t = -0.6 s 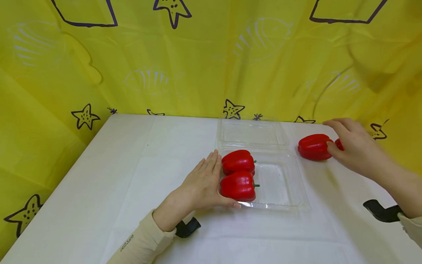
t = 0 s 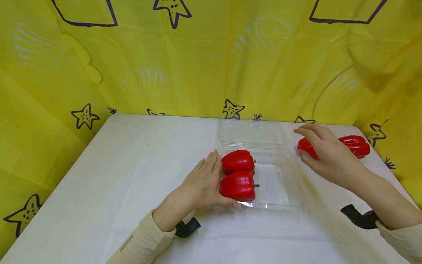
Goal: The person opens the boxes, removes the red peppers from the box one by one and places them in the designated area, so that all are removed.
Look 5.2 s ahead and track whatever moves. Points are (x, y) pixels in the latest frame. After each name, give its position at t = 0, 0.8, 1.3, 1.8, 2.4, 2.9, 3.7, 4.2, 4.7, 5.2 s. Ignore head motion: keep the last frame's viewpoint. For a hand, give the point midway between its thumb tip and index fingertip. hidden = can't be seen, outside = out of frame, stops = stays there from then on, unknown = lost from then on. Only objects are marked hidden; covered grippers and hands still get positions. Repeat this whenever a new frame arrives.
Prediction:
red bell pepper: (238, 187) (238, 187) (238, 187) (237, 187) (238, 188) (241, 187) (250, 185) (259, 179) (268, 174) (279, 169)
right hand: (301, 144) (264, 159) (245, 180) (238, 191) (237, 191) (242, 189) (249, 186) (259, 180) (269, 173) (281, 168)

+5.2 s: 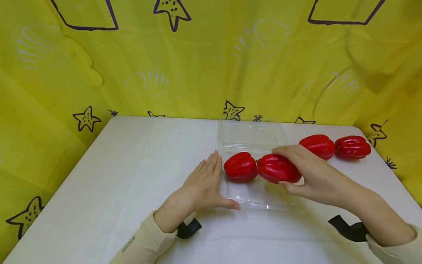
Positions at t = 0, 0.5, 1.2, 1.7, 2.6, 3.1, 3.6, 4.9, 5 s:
red bell pepper: (279, 169) (293, 165) (310, 164) (320, 163) (325, 168) stops
right hand: (281, 169) (294, 166) (311, 165) (321, 165) (327, 170) (327, 173) (328, 173) (297, 161) (293, 161)

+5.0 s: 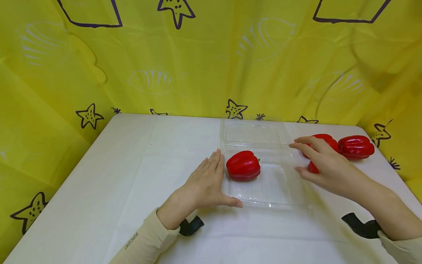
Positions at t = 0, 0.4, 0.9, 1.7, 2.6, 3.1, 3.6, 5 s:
red bell pepper: (243, 166) (243, 166) (243, 166) (242, 167) (246, 166) (247, 169) (249, 167) (275, 159)
right hand: (296, 160) (279, 160) (262, 164) (244, 172) (244, 169) (246, 170) (247, 170) (274, 160)

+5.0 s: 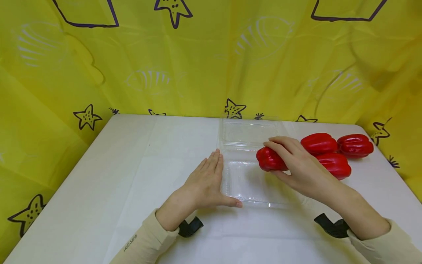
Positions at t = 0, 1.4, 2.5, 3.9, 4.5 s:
red bell pepper: (274, 158) (314, 150) (339, 150) (367, 155) (365, 162)
right hand: (273, 160) (312, 153) (338, 152) (371, 155) (368, 163)

